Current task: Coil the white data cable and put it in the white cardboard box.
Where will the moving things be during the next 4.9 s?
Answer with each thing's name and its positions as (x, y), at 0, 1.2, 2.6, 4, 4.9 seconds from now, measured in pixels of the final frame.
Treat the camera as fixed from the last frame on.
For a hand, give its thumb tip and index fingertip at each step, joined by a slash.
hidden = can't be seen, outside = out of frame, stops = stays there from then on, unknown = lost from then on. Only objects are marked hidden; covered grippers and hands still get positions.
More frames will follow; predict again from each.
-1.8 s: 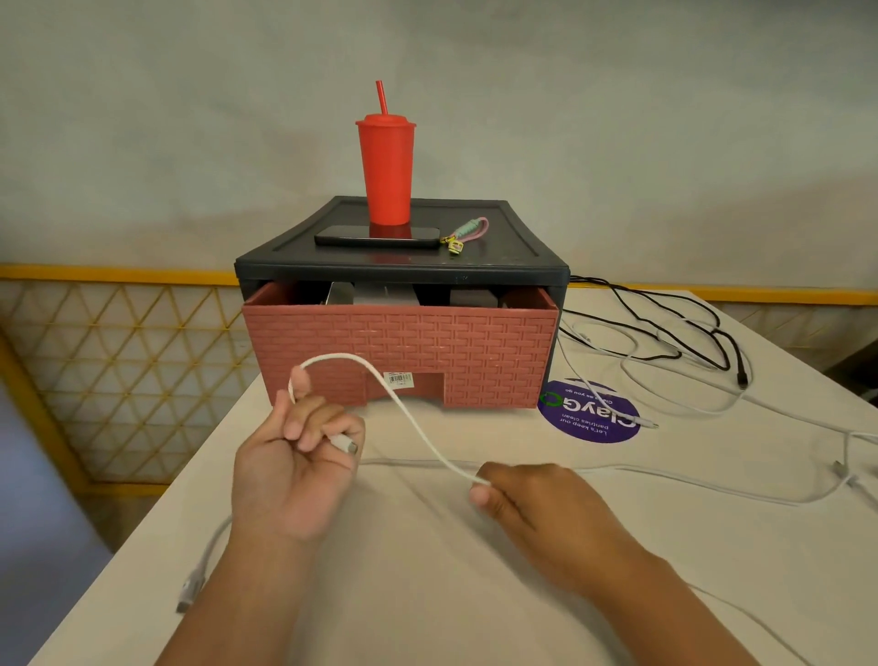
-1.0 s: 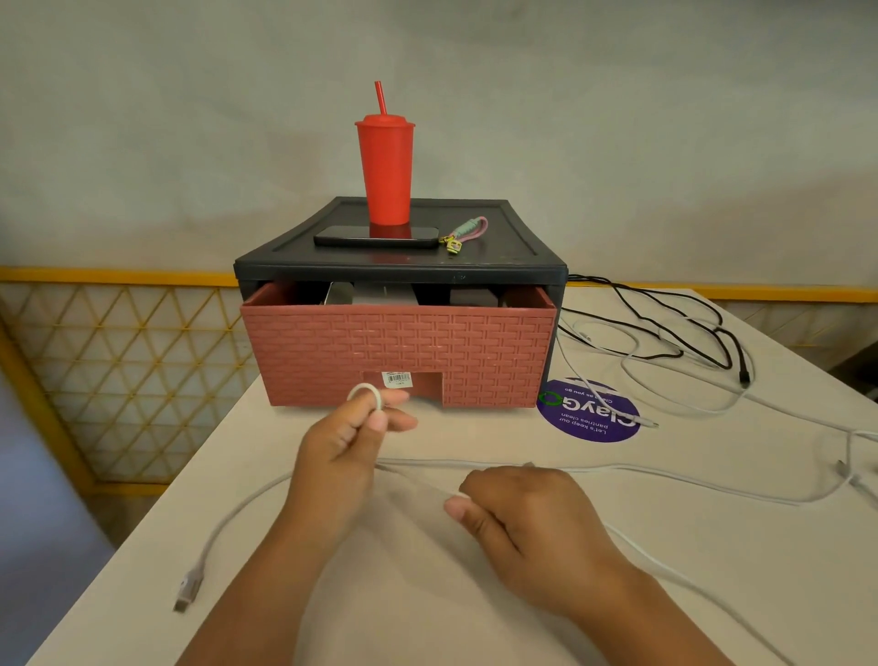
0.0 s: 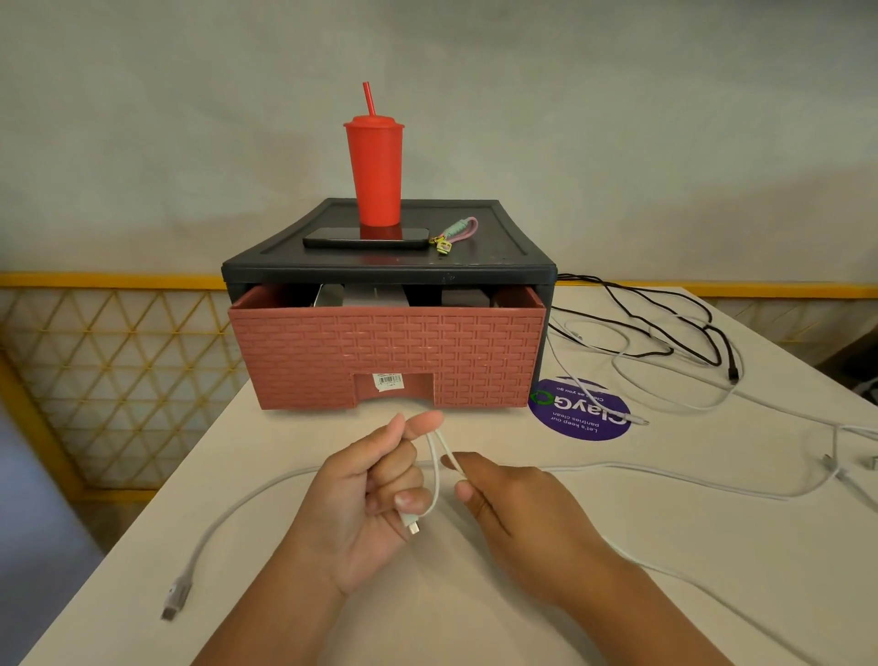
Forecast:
white data cable: (442, 456) (422, 431) (460, 514) (433, 468) (427, 468)
left hand: (419, 417)/(448, 417) (436, 437)/(441, 388) (465, 457)/(495, 505) (427, 439)/(442, 410) (424, 436)/(435, 406)
right hand: (463, 484)/(431, 449) (448, 521)/(452, 522) (470, 465)/(480, 496) (455, 503)/(458, 517) (457, 507)/(461, 497)

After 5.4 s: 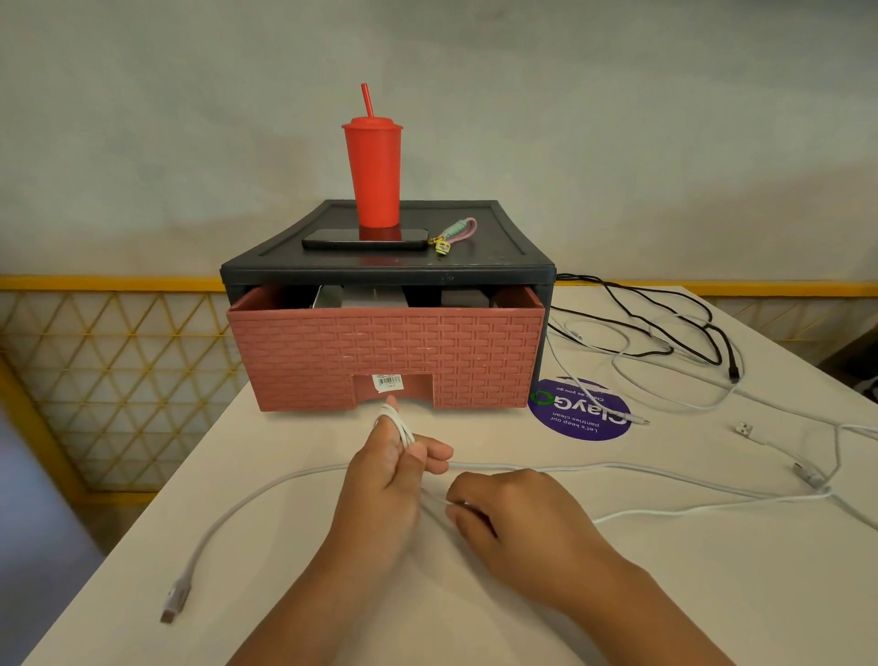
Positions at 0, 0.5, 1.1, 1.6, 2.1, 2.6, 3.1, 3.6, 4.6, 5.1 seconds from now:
white data cable: (403, 431) (463, 495) (470, 477) (439, 455) (412, 440) (408, 459) (438, 443) (446, 481) (463, 543) (475, 506)
left hand: (415, 432)/(430, 410) (464, 446)/(489, 468) (462, 443)/(492, 477) (421, 416)/(456, 409) (390, 406)/(424, 399) (391, 415)/(414, 393) (451, 463)/(468, 438) (478, 482)/(430, 508) (472, 455)/(466, 502) (461, 458)/(490, 488)
right hand: (454, 500)/(450, 501) (441, 503)/(456, 498) (491, 441)/(478, 438) (469, 485)/(436, 493) (481, 450)/(476, 460) (456, 508)/(451, 512) (446, 500)/(454, 514) (471, 463)/(477, 473) (469, 440)/(463, 488) (481, 421)/(493, 477)

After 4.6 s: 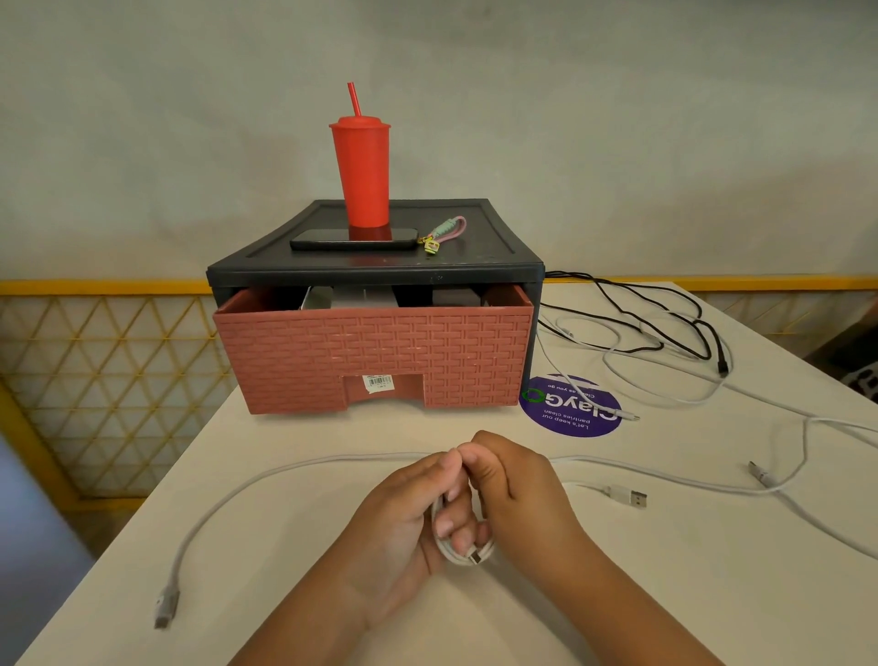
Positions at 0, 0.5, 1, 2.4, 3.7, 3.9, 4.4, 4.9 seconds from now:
white data cable: (453, 542) (465, 505) (467, 507) (461, 527) (471, 495) (471, 489) (472, 509) (473, 485)
left hand: (461, 454)/(455, 502) (450, 458)/(479, 487) (450, 469)/(468, 489) (467, 489)/(487, 497) (468, 485)/(424, 482) (464, 492)/(429, 477) (482, 499)/(439, 480) (423, 471)/(446, 474)
right hand: (459, 439)/(453, 488) (471, 420)/(483, 476) (469, 431)/(487, 481) (461, 440)/(482, 483) (481, 425)/(508, 470) (484, 420)/(508, 468) (473, 430)/(506, 474) (480, 418)/(503, 474)

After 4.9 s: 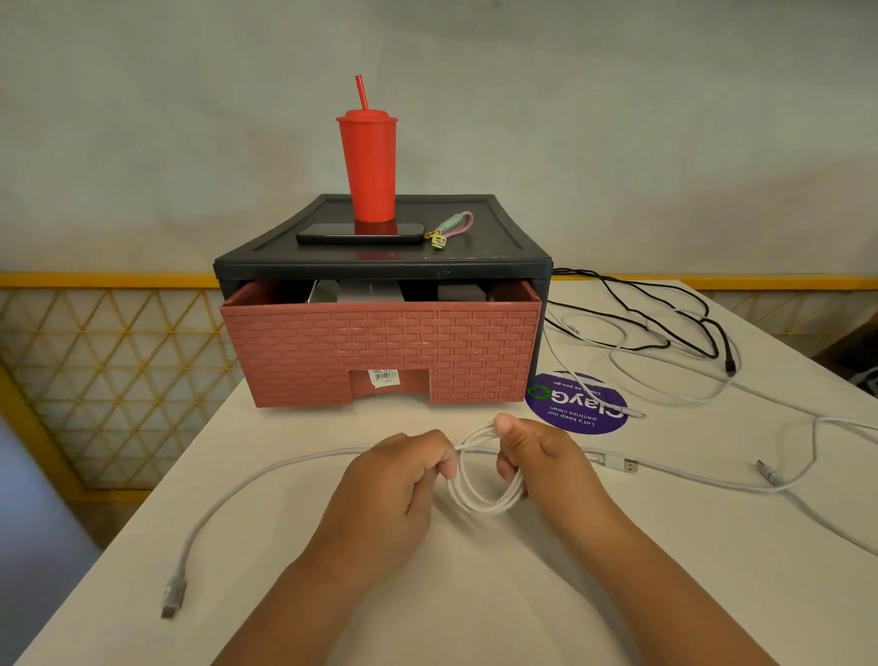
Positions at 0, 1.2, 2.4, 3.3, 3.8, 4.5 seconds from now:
white data cable: (480, 481) (485, 481) (473, 529) (473, 522) (471, 534) (464, 498)
left hand: (430, 466)/(453, 469) (485, 472)/(475, 442) (464, 441)/(472, 497) (460, 449)/(486, 488) (476, 467)/(484, 500) (445, 440)/(472, 472)
right hand: (487, 414)/(510, 470) (494, 412)/(507, 457) (462, 442)/(472, 480) (465, 442)/(474, 479) (462, 450)/(472, 488) (468, 439)/(485, 474)

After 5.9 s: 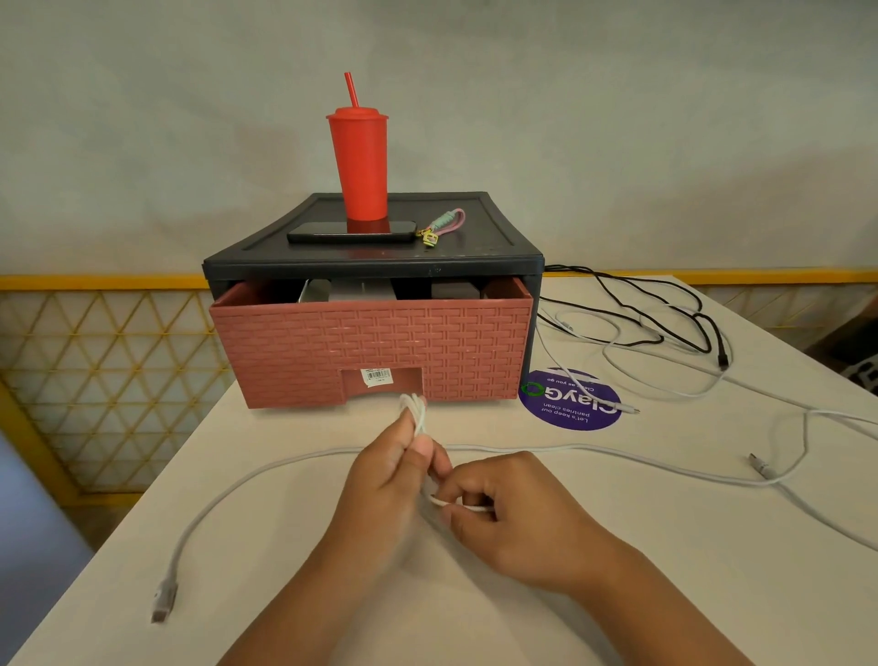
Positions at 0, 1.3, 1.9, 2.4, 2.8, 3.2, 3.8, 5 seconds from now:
white data cable: (417, 426) (445, 476) (448, 478) (451, 490) (466, 491) (453, 471) (445, 476) (595, 491)
left hand: (431, 425)/(459, 427) (424, 413)/(442, 453) (421, 420)/(439, 454) (445, 436)/(440, 456) (451, 430)/(438, 477) (423, 414)/(425, 461) (427, 428)/(428, 468) (573, 499)/(590, 479)
right hand: (444, 502)/(436, 520) (450, 457)/(434, 441) (464, 474)/(447, 449) (477, 435)/(465, 438) (510, 406)/(502, 404) (460, 443)/(454, 448) (448, 479)/(436, 444) (622, 517)/(579, 448)

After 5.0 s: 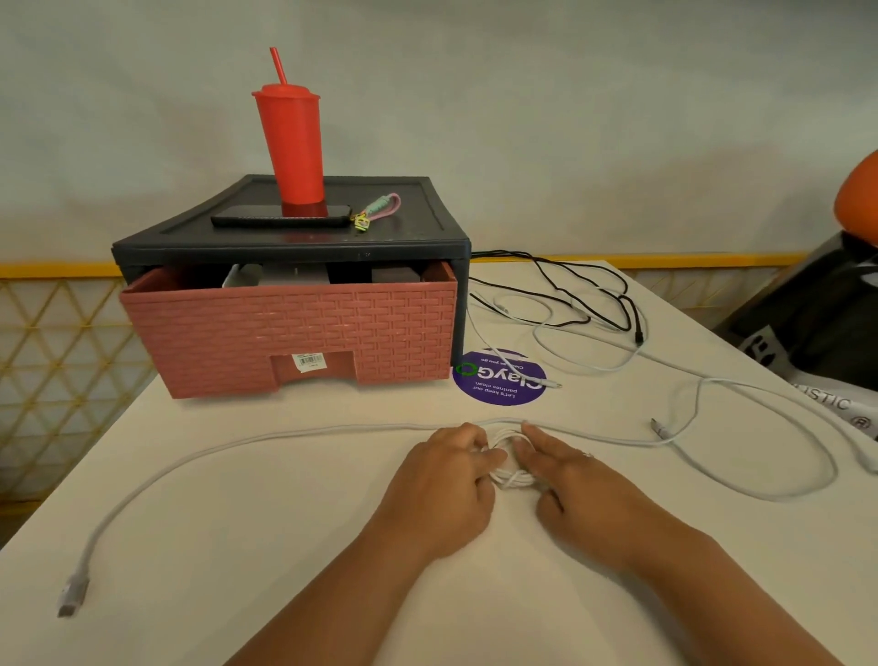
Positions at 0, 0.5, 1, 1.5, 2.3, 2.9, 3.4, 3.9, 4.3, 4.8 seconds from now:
white data cable: (509, 459) (513, 448) (514, 450) (526, 450) (529, 454) (524, 453) (534, 451) (525, 459) stops
left hand: (489, 467)/(510, 449) (520, 459)/(505, 401) (518, 461)/(505, 410) (522, 461)/(521, 421) (521, 455)/(522, 415) (524, 454)/(523, 414) (517, 445)/(518, 403) (492, 424)/(497, 396) (471, 422)/(484, 406) (375, 365)/(379, 354)
right hand: (535, 480)/(501, 421) (510, 460)/(517, 402) (528, 442)/(517, 410) (521, 470)/(525, 427) (553, 481)/(538, 465) (529, 466)/(518, 445) (527, 469)/(527, 410) (557, 410)/(538, 399) (543, 414)/(522, 410) (506, 439)/(509, 389)

